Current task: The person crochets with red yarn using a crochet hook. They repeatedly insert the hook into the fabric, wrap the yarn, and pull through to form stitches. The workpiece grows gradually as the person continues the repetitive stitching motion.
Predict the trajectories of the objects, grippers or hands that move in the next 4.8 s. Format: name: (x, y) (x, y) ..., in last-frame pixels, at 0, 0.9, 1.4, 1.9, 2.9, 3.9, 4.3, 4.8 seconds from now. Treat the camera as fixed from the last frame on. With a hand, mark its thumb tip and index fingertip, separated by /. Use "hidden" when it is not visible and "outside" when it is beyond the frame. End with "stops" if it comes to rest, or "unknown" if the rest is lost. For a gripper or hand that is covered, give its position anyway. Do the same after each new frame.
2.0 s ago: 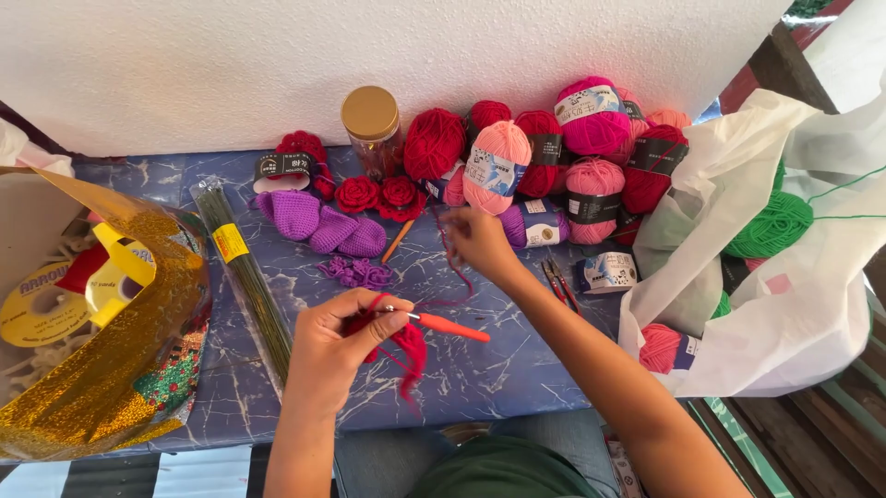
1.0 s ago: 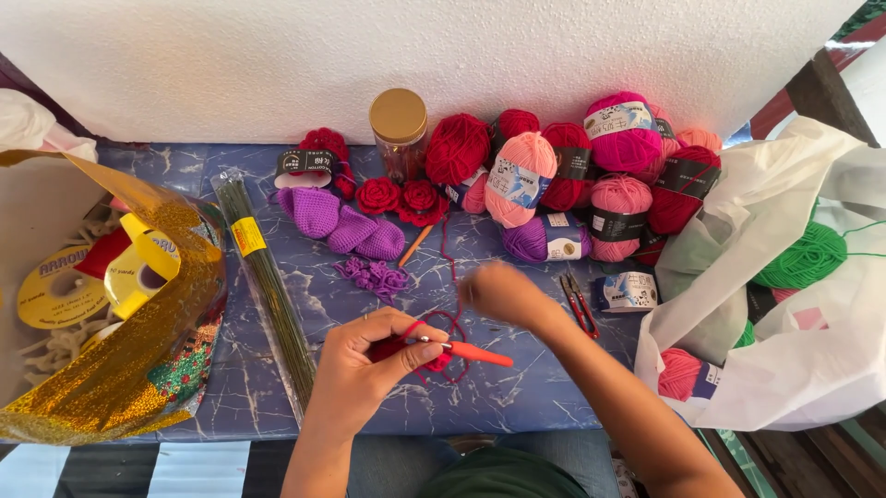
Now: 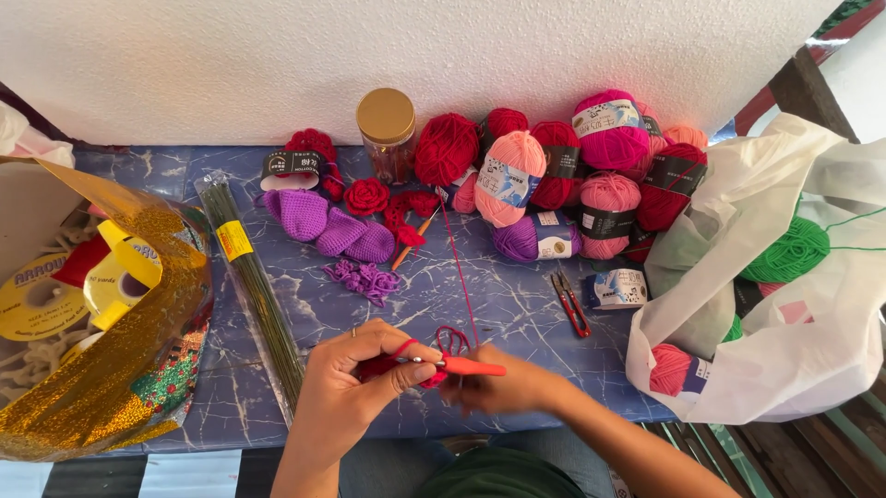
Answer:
orange-handled crochet hook: (461, 365) (455, 369) (470, 384) (461, 382) (489, 282) (490, 243) (500, 245) (505, 259)
red crocheted strip: (395, 368) (397, 374) (406, 385) (399, 386) (447, 274) (455, 255) (477, 273) (474, 282)
left hand: (432, 369)/(434, 359) (425, 372)/(427, 364) (442, 389)/(446, 375) (431, 386)/(436, 372) (481, 275)/(471, 235) (475, 249)/(476, 196) (473, 268)/(471, 224) (486, 271)/(480, 227)
right hand: (449, 398)/(453, 403) (466, 269)/(449, 266) (460, 322)/(451, 328) (430, 221)/(431, 225) (473, 294)/(471, 275) (496, 259)/(489, 227) (519, 261)/(501, 238) (542, 263)/(510, 263)

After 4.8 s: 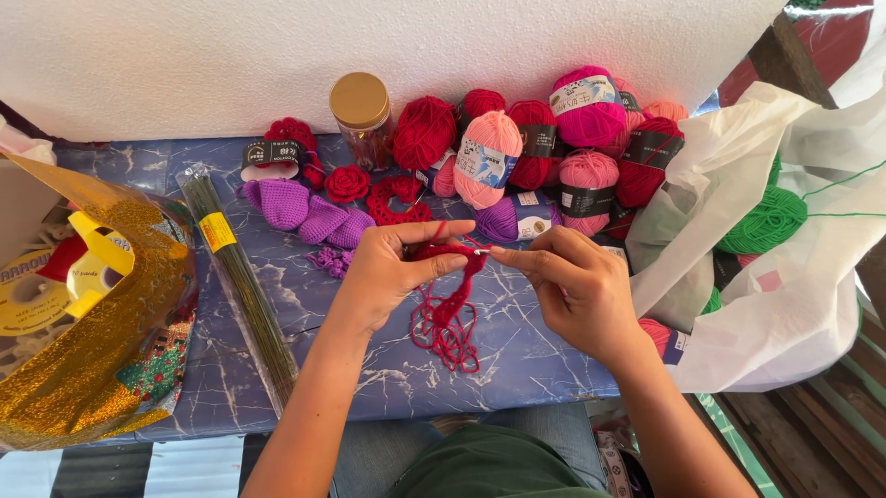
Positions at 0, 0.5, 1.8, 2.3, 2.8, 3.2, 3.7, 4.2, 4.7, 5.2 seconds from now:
orange-handled crochet hook: (491, 253) (492, 251) (486, 258) (489, 251) (486, 259) (490, 250) (490, 256) (494, 254) (484, 252) (474, 239)
red crocheted strip: (462, 277) (467, 273) (456, 262) (459, 280) (451, 265) (453, 262) (463, 268) (451, 262) (441, 255) (454, 254)
left hand: (474, 265)/(467, 221) (472, 259)/(475, 239) (480, 254)/(486, 230) (455, 250)/(453, 229) (480, 253)/(478, 214) (465, 259)/(452, 224) (470, 261)/(456, 202) (481, 263)/(485, 223) (471, 259)/(477, 208) (454, 237)/(442, 208)
right hand: (529, 255)/(497, 257) (522, 260)/(504, 261) (492, 258)/(484, 243) (506, 262)/(484, 242) (490, 258)/(488, 244) (512, 257)/(493, 248) (492, 265)/(497, 228) (497, 254)/(494, 215) (489, 256)/(473, 221) (501, 250)/(477, 244)

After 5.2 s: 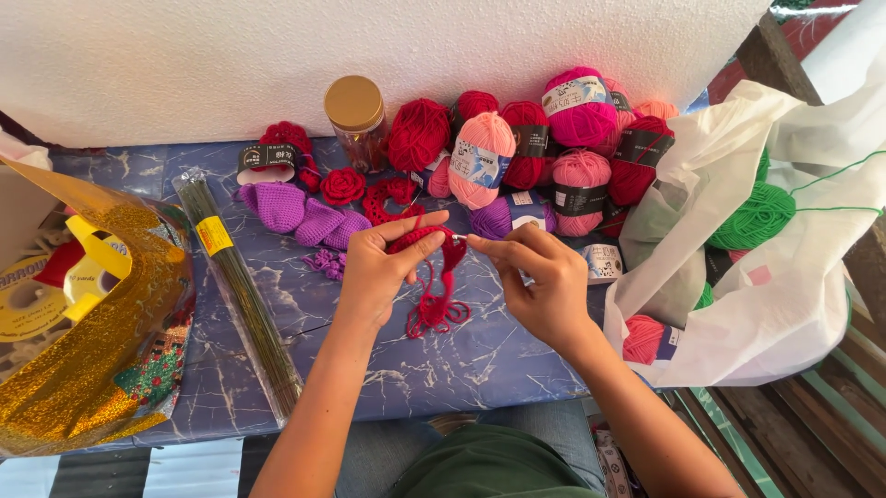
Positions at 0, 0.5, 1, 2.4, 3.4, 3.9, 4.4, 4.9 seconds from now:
orange-handled crochet hook: (469, 239) (486, 250) (480, 241) (483, 251) (476, 249) (470, 241) (478, 244) (479, 242)
red crocheted strip: (450, 255) (440, 239) (439, 254) (448, 271) (448, 260) (455, 259) (454, 264) (462, 270)
left hand: (449, 237)/(437, 209) (465, 244)/(444, 210) (459, 243)/(442, 209) (467, 254)/(462, 219) (472, 255)/(484, 238) (458, 250)/(449, 215) (461, 253)/(456, 219) (460, 252)/(463, 228)
right hand: (497, 250)/(473, 244) (476, 247)/(469, 234) (493, 248)/(465, 228) (486, 252)/(463, 237) (480, 255)/(463, 236) (507, 252)/(474, 241) stops

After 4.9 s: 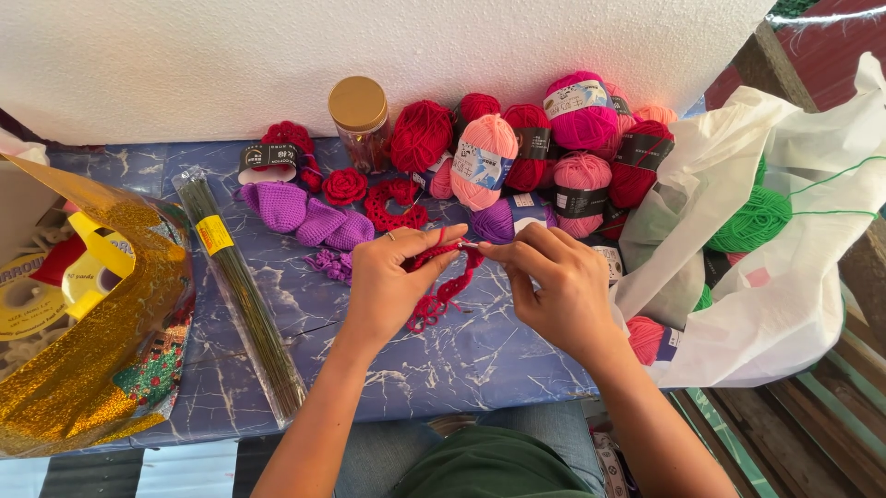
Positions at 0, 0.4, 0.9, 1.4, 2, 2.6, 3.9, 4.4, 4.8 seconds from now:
orange-handled crochet hook: (476, 246) (475, 242) (475, 243) (484, 253) (473, 238) (476, 255) (489, 250) (479, 253) (503, 251)
red crocheted strip: (460, 274) (465, 264) (438, 248) (447, 261) (451, 258) (437, 259) (443, 273) (439, 272) (450, 256)
loose red yarn strand: (426, 315) (426, 315) (426, 315) (426, 315) (426, 315) (426, 315) hidden hidden (423, 286)
left hand: (457, 255)/(460, 232) (454, 240)/(468, 236) (444, 237)/(421, 204) (464, 252)/(452, 219) (443, 242)/(441, 221) (466, 253)/(469, 236) (467, 262)/(465, 223) (467, 255)/(486, 239) (446, 245)/(436, 198)
right hand: (507, 257)/(485, 256) (496, 254)/(487, 253) (489, 247)/(461, 237) (488, 258)/(467, 243) (493, 247)/(474, 236) (486, 258)/(471, 238) (497, 254)/(478, 229) (480, 252)/(471, 238) (495, 253)/(482, 234)

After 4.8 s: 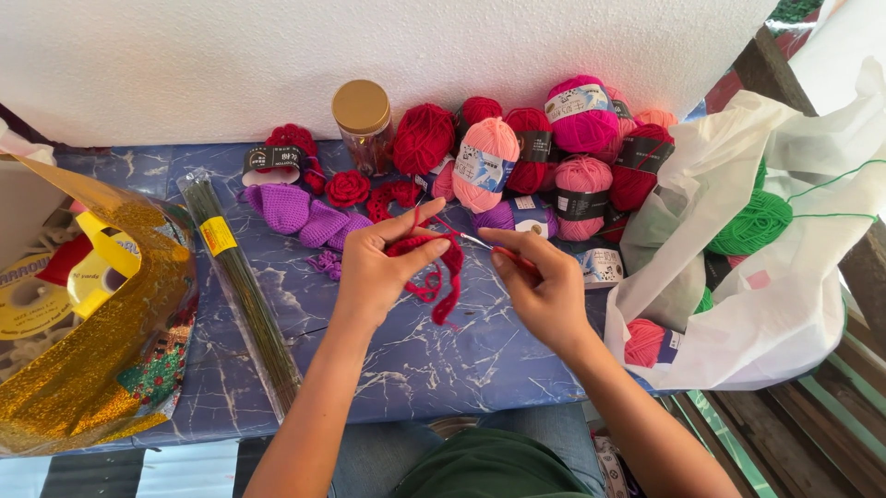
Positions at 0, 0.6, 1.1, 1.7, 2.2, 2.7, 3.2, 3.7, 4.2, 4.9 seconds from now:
orange-handled crochet hook: (503, 253) (503, 250) (497, 244) (477, 234) (490, 241) (475, 254) (476, 240) (474, 255) (476, 241) (488, 244)
red crocheted strip: (450, 259) (456, 259) (467, 256) (441, 256) (422, 259) (460, 272) (454, 259) (441, 256) (438, 263) (468, 256)
loose red yarn strand: (424, 286) (413, 285) (416, 293) (408, 321) (402, 344) (402, 347) (416, 314) (402, 351) (407, 320) (413, 311)
left hand: (447, 247)/(437, 201) (450, 246)/(438, 205) (454, 254)/(456, 213) (465, 240)/(465, 230) (457, 235)/(437, 201) (466, 257)/(476, 236) (445, 246)/(439, 211) (466, 263)/(473, 230) (452, 253)/(442, 207) (459, 251)/(453, 218)

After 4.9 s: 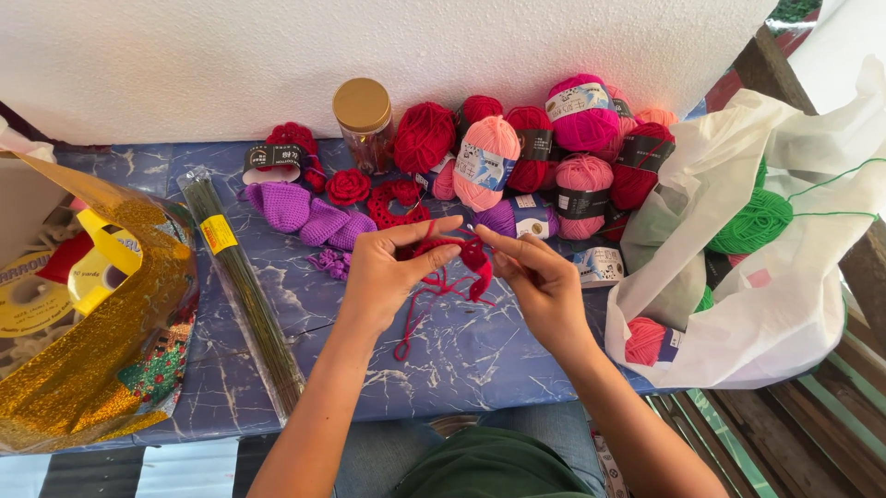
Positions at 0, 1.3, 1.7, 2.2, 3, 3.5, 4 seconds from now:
red crocheted strip: (469, 257) (457, 266) (452, 256) (453, 268) (453, 271) (459, 261) (468, 266)
loose red yarn strand: (414, 313) (406, 337) (404, 340) (402, 343) (412, 325) stops
right hand: (497, 259)/(484, 234) (509, 252)/(495, 252) (485, 250)/(484, 237) (500, 260)/(475, 241) (487, 256)/(493, 237) (495, 261)/(472, 243) (488, 258)/(484, 234)

